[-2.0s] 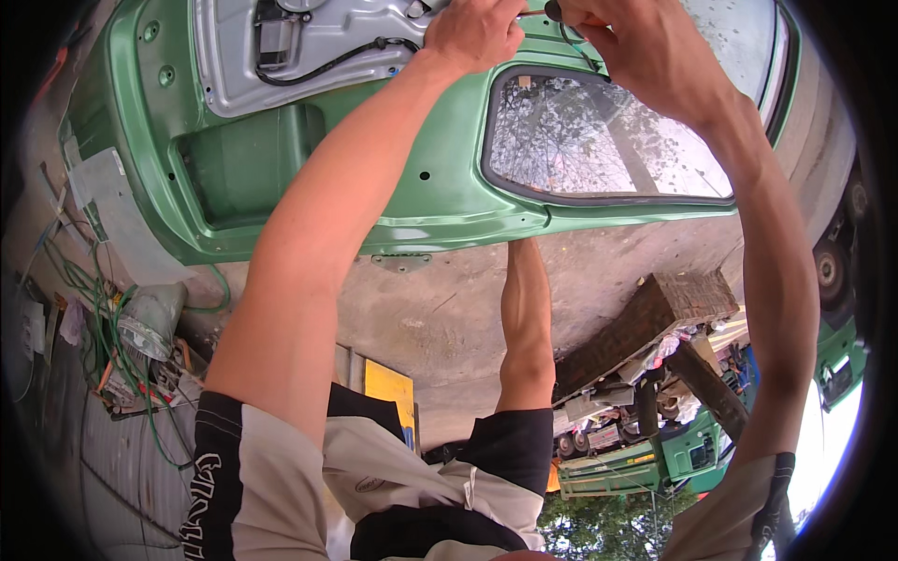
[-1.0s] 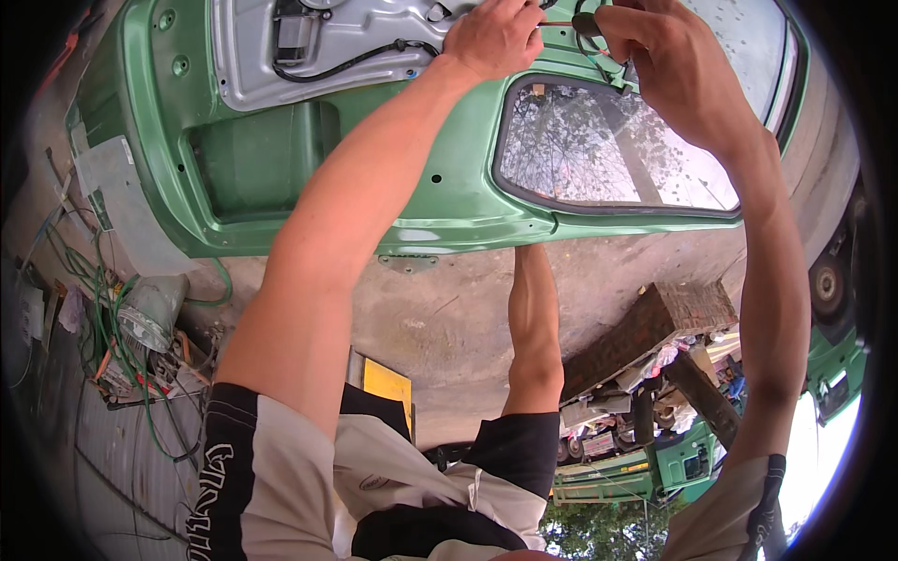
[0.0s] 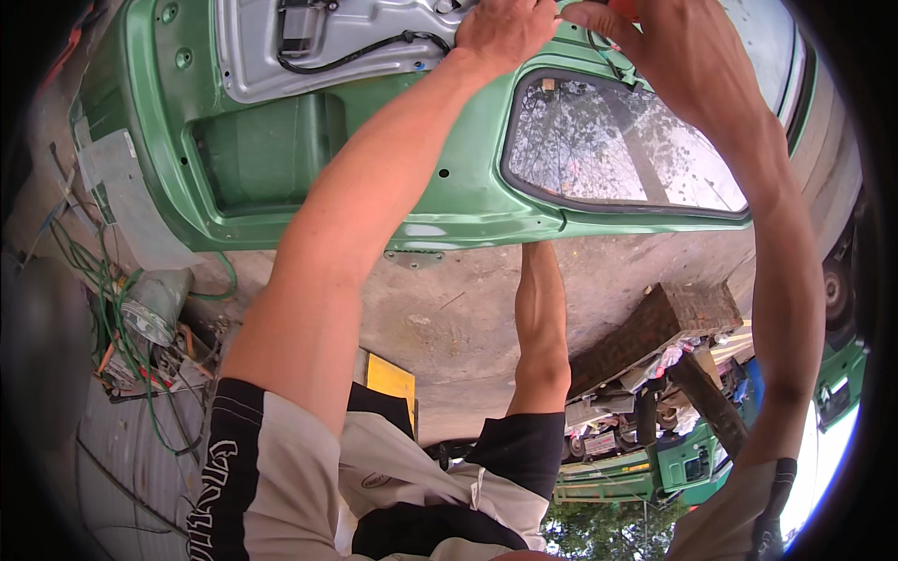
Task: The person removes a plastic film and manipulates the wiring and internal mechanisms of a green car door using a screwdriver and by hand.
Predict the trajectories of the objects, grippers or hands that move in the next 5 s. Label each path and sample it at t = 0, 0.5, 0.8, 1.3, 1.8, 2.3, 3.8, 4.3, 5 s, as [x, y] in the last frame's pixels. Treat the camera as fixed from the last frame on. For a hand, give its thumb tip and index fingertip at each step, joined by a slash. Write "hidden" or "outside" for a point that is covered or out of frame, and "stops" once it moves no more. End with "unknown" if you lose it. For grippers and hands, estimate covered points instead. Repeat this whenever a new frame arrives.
screwdriver with orange and black handle: [617, 7] [607, 11] [613, 20] [470, 327] [473, 310] [506, 260] [201, 461] [59, 395] [48, 298]
left hand: [555, 20]/[547, 7] [555, 25]/[555, 15] [562, 26]/[554, 16] [528, 25]/[531, 11] outside [464, 437]/[438, 458] [151, 408]/[157, 408] [157, 401]/[160, 402] [21, 294]/[23, 295]
right hand: [623, 30]/[632, 4] [644, 40]/[637, 18] [640, 43]/[646, 30] [477, 282]/[478, 276] [462, 275]/[464, 264] [500, 219]/[496, 222] [177, 453]/[189, 458] [53, 395]/[56, 390] [55, 311]/[57, 312]

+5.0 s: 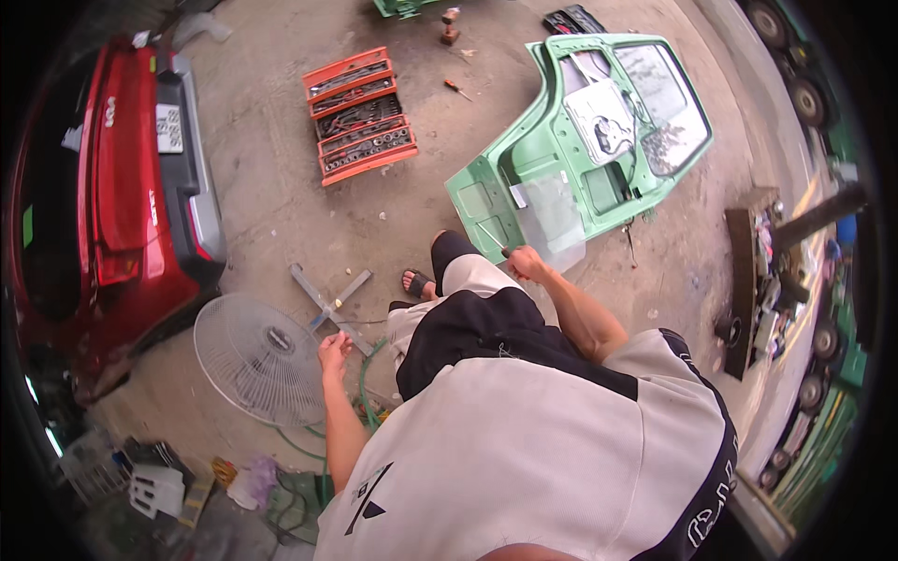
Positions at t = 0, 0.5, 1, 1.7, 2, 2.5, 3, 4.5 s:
screwdriver with orange and black handle: [507, 252] [489, 219] [515, 189] [528, 105] [559, 74] [561, 67] [555, 101] [585, 160]
left hand: [343, 328]/[343, 333] [341, 178]/[335, 186] [397, 83]/[392, 89] [458, 26]/[459, 32] outside [516, 11]/[509, 14] [547, 36]/[539, 35] [537, 118]/[530, 114]
right hand: [512, 264]/[512, 266] [482, 226]/[482, 233] [497, 185]/[499, 186] [519, 112]/[526, 118] [549, 67]/[549, 71] [561, 67]/[551, 69] [558, 96]/[553, 109] [586, 160]/[581, 163]

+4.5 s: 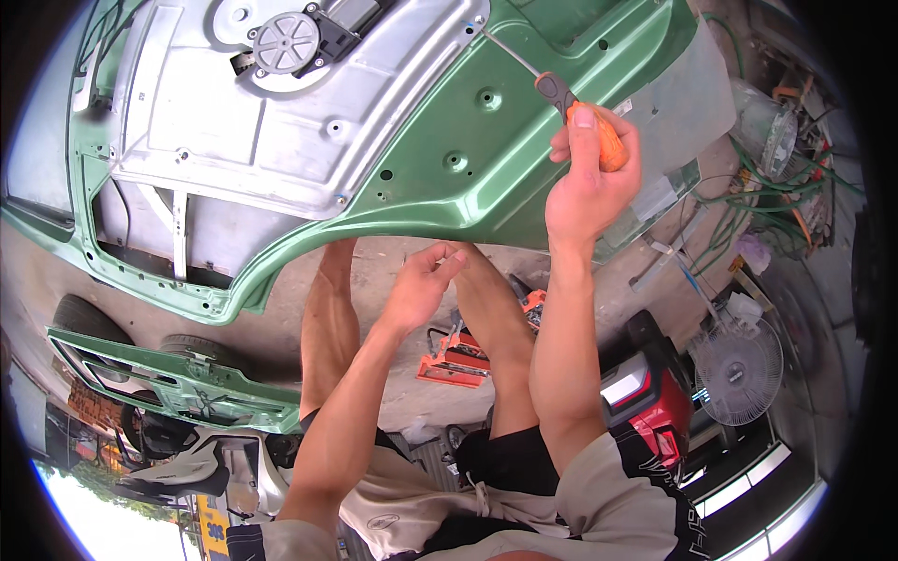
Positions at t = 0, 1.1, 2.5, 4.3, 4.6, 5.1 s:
screwdriver with orange and black handle: [558, 95] [555, 72] [557, 26] [541, 9] [553, 27] [542, 15]
left hand: [461, 254]/[463, 270] [450, 249]/[450, 267] [390, 202]/[403, 224] [431, 206]/[443, 227] [429, 208]/[441, 230] [442, 214]/[454, 237]
right hand: [579, 107]/[581, 111] [580, 81]/[583, 92] [565, 13]/[578, 24] [554, 17]/outside [577, 44]/[620, 32] [557, 33]/[574, 0]

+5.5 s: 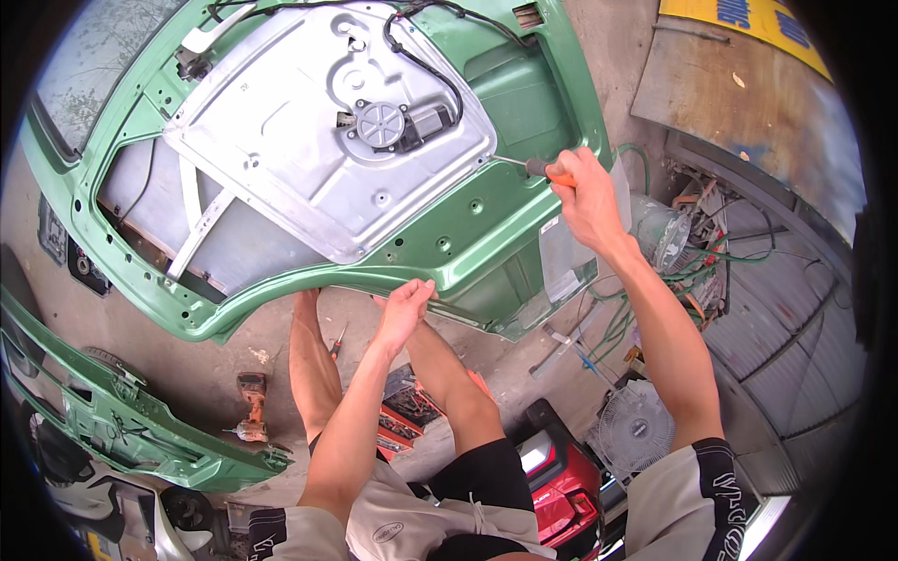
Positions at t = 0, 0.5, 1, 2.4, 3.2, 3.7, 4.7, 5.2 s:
right hand: [556, 181]/[557, 169] [538, 179]/[548, 164] [546, 180]/[546, 166] [547, 183]/[556, 174] [545, 170]/[545, 175] [538, 164]/[535, 182] [528, 157]/[532, 162] [540, 170]/[543, 154]

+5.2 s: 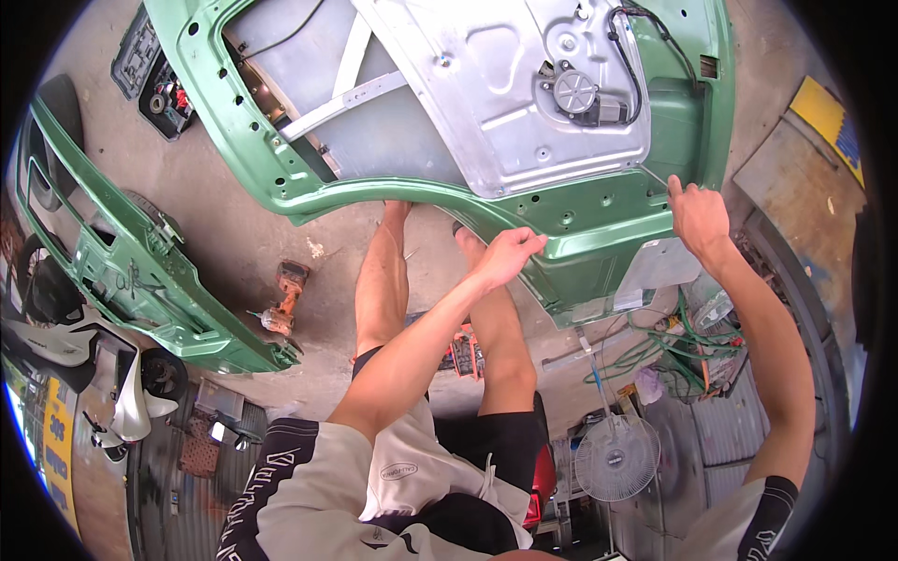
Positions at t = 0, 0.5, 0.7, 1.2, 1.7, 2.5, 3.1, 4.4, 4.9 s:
screwdriver with orange and black handle: [665, 185] [671, 195] [665, 193] [664, 179] [660, 184] [677, 187] [682, 198] [685, 208] [674, 201]
left hand: [545, 234]/[537, 256] [554, 240]/[543, 258] [548, 235]/[539, 253] [546, 243]/[540, 261] [545, 246]/[539, 264] [542, 245]/[537, 263] [546, 251]/[540, 269] [495, 225]/[488, 243] [513, 254]/[489, 249]
right hand: [672, 203]/[680, 190] [673, 200]/[677, 204] [670, 197]/[674, 196] [675, 197]/[684, 188] [669, 201]/[679, 199] [681, 196]/[684, 180] [683, 208]/[698, 209] [683, 213]/[694, 210] [689, 199]/[698, 196]

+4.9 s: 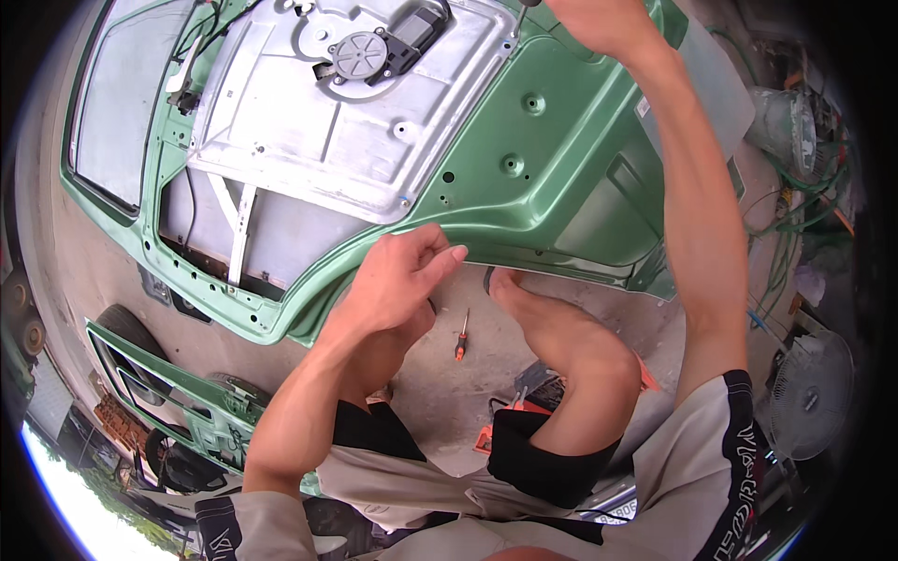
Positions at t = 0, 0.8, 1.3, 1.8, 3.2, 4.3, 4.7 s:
screwdriver with orange and black handle: [529, 4] outside outside outside outside outside outside
left hand: [458, 254]/[431, 269] [508, 11]/[481, 7] outside outside [572, 0]/outside [529, 31]/[530, 14] [531, 30]/[513, 14]

